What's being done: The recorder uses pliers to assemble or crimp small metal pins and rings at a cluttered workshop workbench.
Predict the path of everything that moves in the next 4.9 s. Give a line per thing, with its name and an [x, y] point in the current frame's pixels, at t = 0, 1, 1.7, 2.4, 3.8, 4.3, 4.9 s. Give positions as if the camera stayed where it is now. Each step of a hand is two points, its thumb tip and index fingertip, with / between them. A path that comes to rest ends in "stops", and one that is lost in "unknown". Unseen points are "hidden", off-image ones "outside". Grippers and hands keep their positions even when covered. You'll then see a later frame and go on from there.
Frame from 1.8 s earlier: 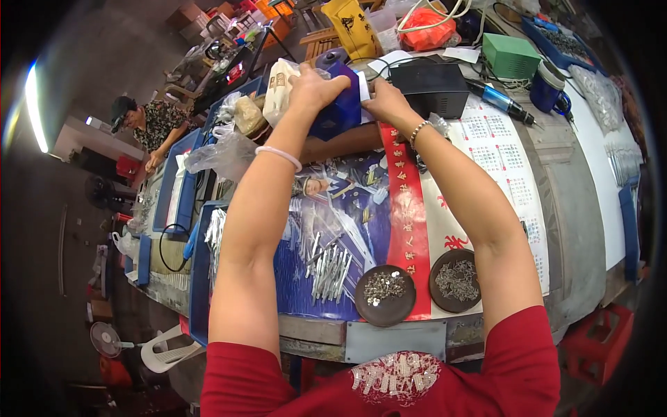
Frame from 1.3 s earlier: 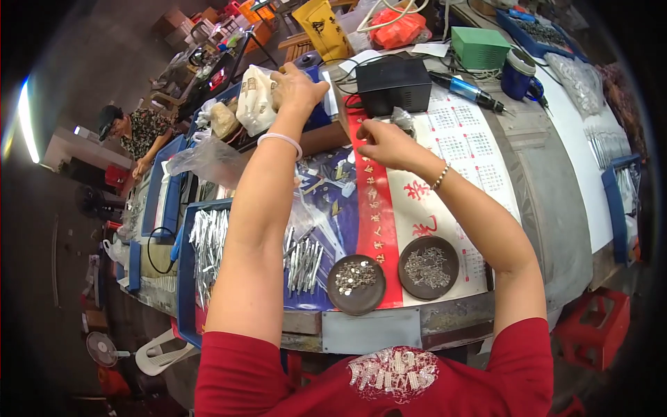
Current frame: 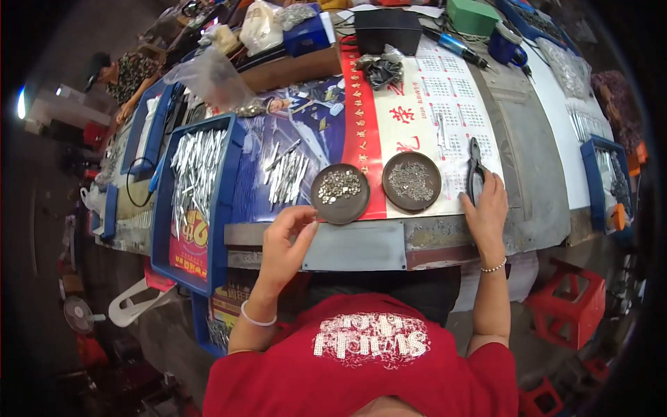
black pliers: [475, 170] [438, 180] [361, 213] [352, 241] [346, 253] [349, 257] [346, 263]
thin silver metal strip: hidden [297, 150] [259, 209] [292, 233] [305, 240] stops
left hand: [313, 224]/[312, 211] [299, 150]/[292, 148] [256, 211]/[259, 207] [295, 237]/[293, 229] [299, 243]/[306, 244] [299, 243]/[306, 245] [306, 242]/[311, 246]
right hand: [467, 194]/[489, 169] [442, 215]/[434, 190] [347, 253]/[353, 247] [337, 255]/[328, 235] [367, 289]/[356, 259] [371, 295]/[362, 263] [360, 309]/[355, 289]

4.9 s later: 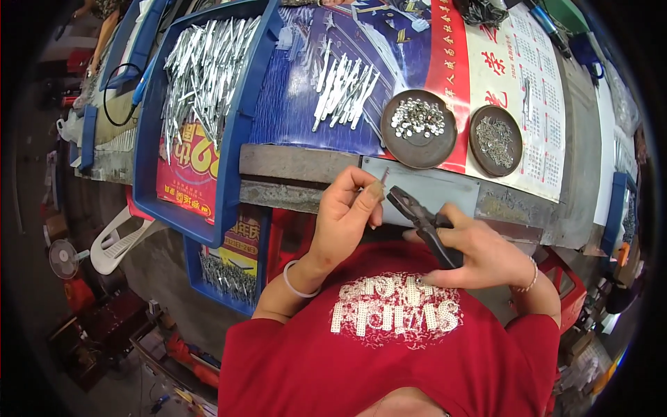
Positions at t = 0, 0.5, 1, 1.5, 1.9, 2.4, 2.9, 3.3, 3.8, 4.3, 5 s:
black pliers: [426, 223] [427, 218] [425, 217] [424, 220] [423, 219] [423, 225] [421, 242] [392, 236] [393, 237] [432, 224] [428, 225]
thin silver metal strip: [380, 185] [386, 188] [383, 184] [385, 189] [381, 188] [383, 199] [350, 210] [210, 278] hidden hidden hidden
left hand: [376, 185]/[379, 190] [379, 188]/[382, 197] [377, 183]/[378, 192] [380, 192]/[379, 199] [374, 190]/[376, 196] [379, 202]/[379, 208] [343, 217]/[344, 218] [208, 275]/[209, 275] [238, 266]/[238, 262] outside [325, 55]/[316, 57]
right hand: [434, 283]/[426, 255] [434, 257]/[444, 233] [432, 262]/[440, 234] [434, 257]/[438, 234] [428, 265]/[436, 240] [433, 258]/[441, 240] [430, 288]/[415, 264] [406, 267]/[401, 258] [401, 271]/[394, 259] [426, 261]/[422, 249] [424, 259]/[420, 246]

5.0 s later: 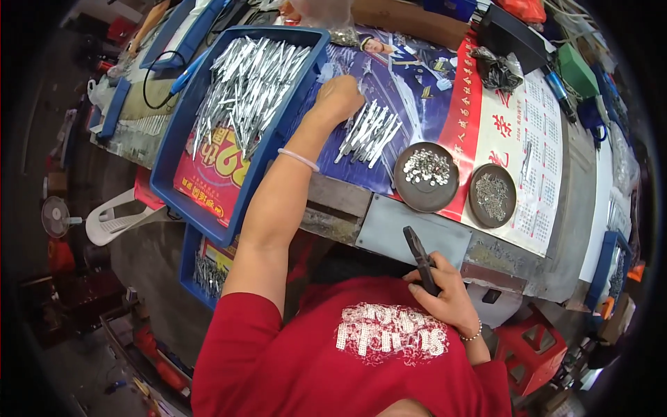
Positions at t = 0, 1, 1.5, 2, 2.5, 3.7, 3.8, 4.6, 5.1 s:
black pliers: [421, 262] [426, 241] [451, 239] [426, 217] [415, 242] [411, 249] [411, 250] [410, 253] [411, 258]
thin silver metal strip: [361, 90] [372, 174] [374, 201] [368, 192] [368, 210] [377, 215] [377, 215] [375, 219] [377, 225]
left hand: [358, 96]/[349, 96] [368, 182]/[370, 170] [378, 205]/[378, 198] [368, 201]/[371, 194] [364, 202]/[370, 208] [371, 216]/[374, 222] [371, 216]/[373, 222] [369, 220]/[371, 226] [371, 228]/[371, 234]
right hand: [414, 292]/[412, 280] [413, 271]/[411, 250] [424, 253]/[421, 229] [421, 252]/[417, 227] [412, 281]/[426, 258] [412, 289]/[422, 266] [413, 288]/[423, 265] [408, 296]/[421, 275] [417, 291]/[423, 275]

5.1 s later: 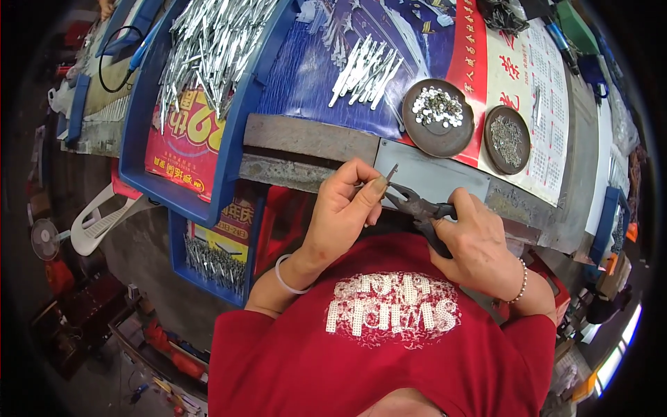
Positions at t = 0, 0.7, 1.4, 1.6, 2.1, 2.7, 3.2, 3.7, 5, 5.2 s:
black pliers: [426, 213] [404, 231] [408, 228] [447, 215] [487, 192] [501, 195] [477, 216] [527, 212] [464, 191] [448, 173]
thin silver metal strip: [388, 178] [204, 266] hidden hidden hidden hidden hidden hidden hidden hidden
thin silver metal strip: hidden hidden hidden hidden hidden hidden hidden hidden [355, 117] [373, 136]
left hand: [381, 182]/[381, 190] [203, 265]/[203, 264] [315, 247]/[315, 241] [311, 266]/[309, 258] [319, 240]/[318, 233] [317, 232]/[316, 225] [302, 257]/[299, 249] [299, 47]/[289, 39] [352, 117]/[350, 108] [373, 139]/[374, 131]
right hand: [437, 249]/[442, 231] [414, 258]/[404, 254] [415, 268]/[409, 256] [445, 258]/[438, 248] [485, 235]/[477, 226] [494, 239]/[486, 228] [476, 259]/[469, 246] [514, 251]/[515, 239] [458, 228]/[453, 207] [443, 207]/[436, 186]

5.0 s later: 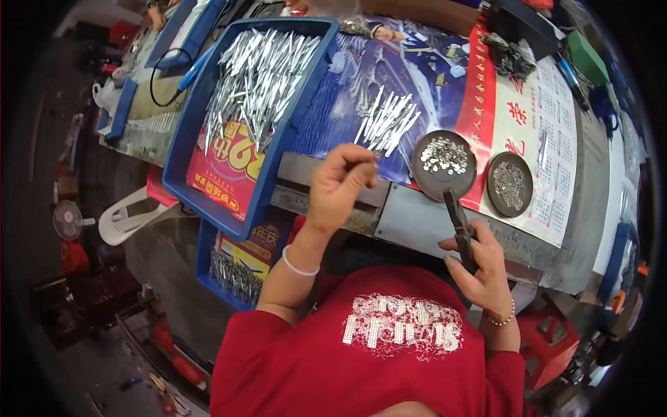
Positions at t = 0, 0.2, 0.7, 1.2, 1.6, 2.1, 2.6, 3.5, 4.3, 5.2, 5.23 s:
black pliers: [461, 231] [447, 215] [447, 213] [437, 232] [430, 245] [425, 251] [426, 250] [425, 250] [420, 264] [405, 249] [408, 250]
thin silver metal strip: [371, 164] [384, 181] [385, 188] [383, 196] [391, 212] [392, 219] [391, 215] [392, 215] [354, 245] hidden hidden
left hand: [369, 163]/[368, 156] [384, 184]/[385, 176] [388, 189]/[387, 184] [375, 190]/[381, 196] [385, 208]/[390, 216] [386, 217]/[387, 224] [384, 214]/[386, 220] [386, 215]/[388, 220] [346, 244]/[345, 244] [177, 416]/outside outside
right hand: [452, 264]/[450, 246] [440, 244]/[436, 226] [444, 232]/[443, 223] [437, 266]/[450, 249] [433, 288]/[445, 262] [433, 288]/[441, 265] [426, 294]/[440, 273] [428, 291]/[439, 269] [426, 310]/[414, 284] [410, 288]/[402, 273] [414, 288]/[406, 274]

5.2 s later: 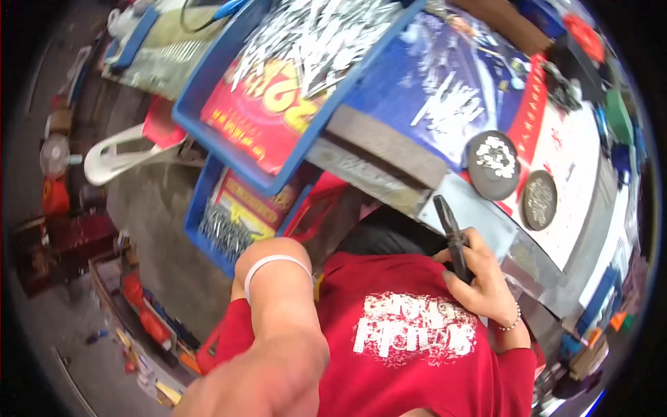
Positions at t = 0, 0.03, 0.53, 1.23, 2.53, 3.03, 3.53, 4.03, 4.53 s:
black pliers: [453, 240] [457, 241] [483, 246] [474, 253] [501, 218] [482, 201] [483, 231] [472, 234] [466, 236]
thin silver metal strip: hidden hidden hidden [419, 81] [464, 175] [456, 168] [446, 174] [453, 197] [453, 195]
right hand: [451, 281]/[445, 263] [455, 281]/[449, 265] [477, 279]/[473, 266] [469, 285]/[465, 272] [492, 244]/[492, 224] [491, 240]/[491, 221] [474, 263]/[493, 254] [461, 288]/[484, 253] [465, 283]/[478, 256]

